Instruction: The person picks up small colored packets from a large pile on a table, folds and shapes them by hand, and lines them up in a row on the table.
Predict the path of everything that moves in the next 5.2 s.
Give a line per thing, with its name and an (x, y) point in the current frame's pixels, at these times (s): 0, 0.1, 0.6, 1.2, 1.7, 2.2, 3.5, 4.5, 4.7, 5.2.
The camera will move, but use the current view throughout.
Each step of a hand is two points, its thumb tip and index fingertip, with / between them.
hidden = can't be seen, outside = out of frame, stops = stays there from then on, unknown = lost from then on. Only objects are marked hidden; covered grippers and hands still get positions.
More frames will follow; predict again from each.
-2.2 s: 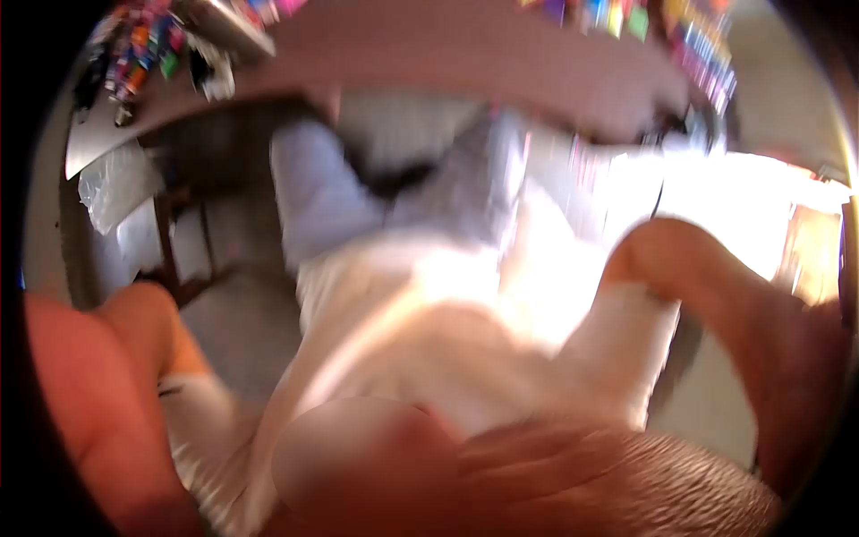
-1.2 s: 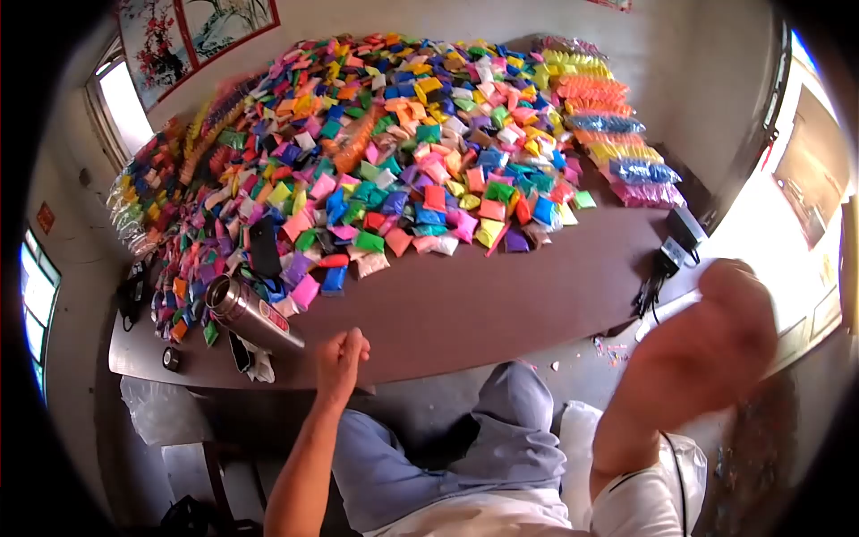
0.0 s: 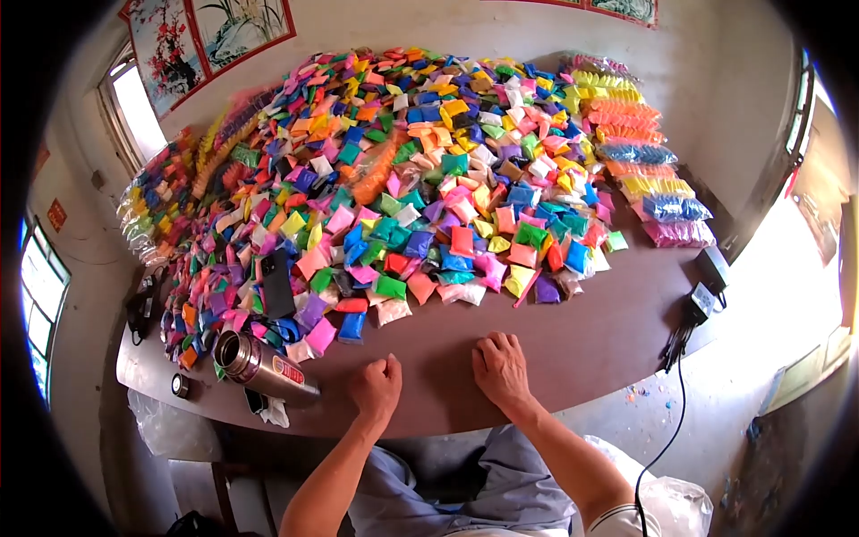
small teal packet: (456, 277) (456, 277) (456, 277) (465, 271) (396, 356) (409, 355) (403, 355) (403, 356) (403, 358) (413, 363)
left hand: (393, 357)/(389, 374) (396, 350)/(393, 369) (395, 356)/(392, 374) (390, 356)/(386, 377) (380, 365)/(386, 383) (392, 369)/(392, 383) (405, 376)/(403, 376) stops
right hand: (477, 351)/(481, 346) (478, 336)/(482, 331) (446, 281)/(450, 269) (468, 280)/(472, 265) (407, 364)/(402, 359) (410, 354)/(409, 330) (398, 362)/(401, 365) (408, 354)/(399, 355) (415, 343)/(404, 347) (409, 361)/(401, 357)

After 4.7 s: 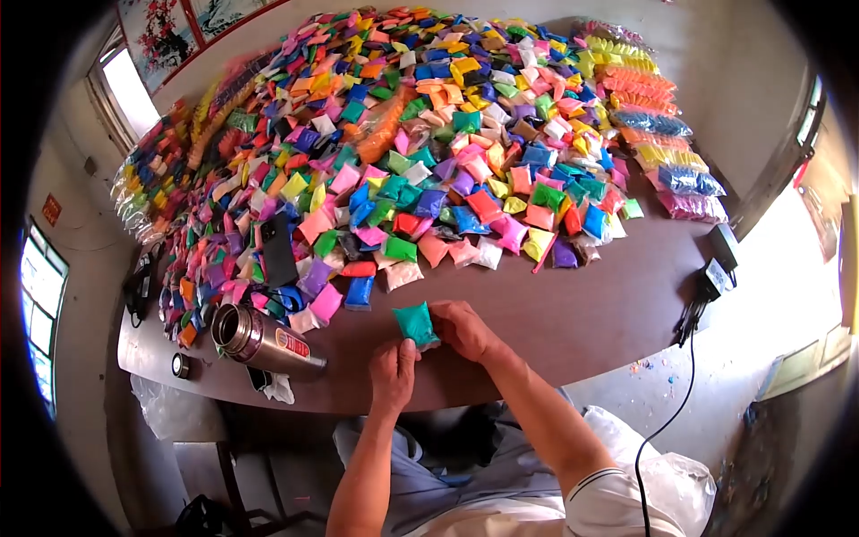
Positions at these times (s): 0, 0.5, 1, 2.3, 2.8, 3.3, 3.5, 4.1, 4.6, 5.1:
small teal packet: (415, 325) (425, 331) (428, 327) (426, 331) (428, 328) (436, 326) (423, 325) (425, 333) (413, 336) (414, 339)
left hand: (409, 341)/(413, 353) (413, 342)/(416, 352) (412, 343)/(415, 356) (408, 343)/(414, 355) (416, 346)/(414, 354) (420, 348)/(412, 357) (420, 349)/(413, 361) (427, 355)/(416, 363) (418, 352)/(418, 359) (413, 351)/(420, 362)
right hand: (430, 309)/(417, 313) (424, 329)/(414, 325) (418, 330)/(428, 323) (412, 330)/(417, 328) (422, 330)/(422, 320) (427, 323)/(431, 314) (424, 317)/(427, 307) (418, 334)/(424, 329) (412, 340)/(414, 340) (406, 336)/(406, 335)

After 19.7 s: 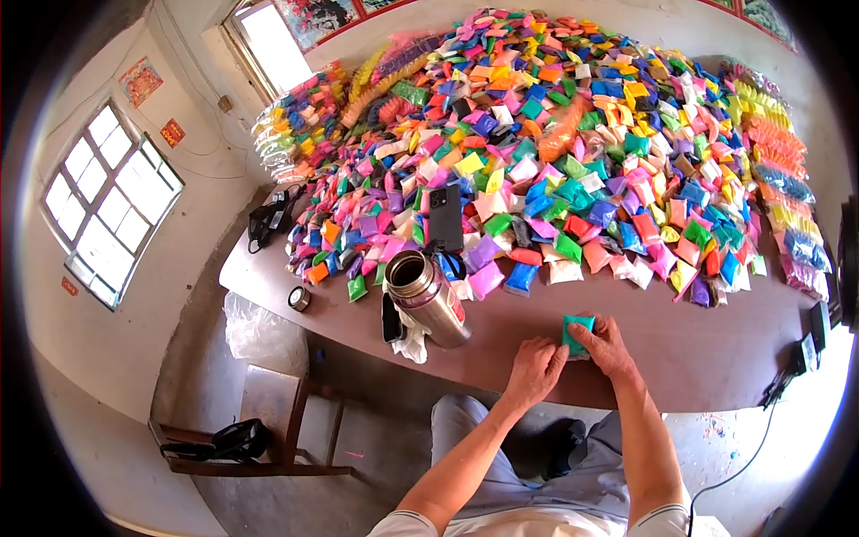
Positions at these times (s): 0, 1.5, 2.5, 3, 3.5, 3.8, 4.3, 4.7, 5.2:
right hand: (572, 326)/(570, 328) (598, 312)/(588, 307) (576, 330)/(571, 325) (570, 331)/(568, 326) (572, 332)/(571, 338) (574, 332)/(575, 336) (568, 339)/(574, 341) (578, 332)/(574, 333) (576, 335)/(574, 331)

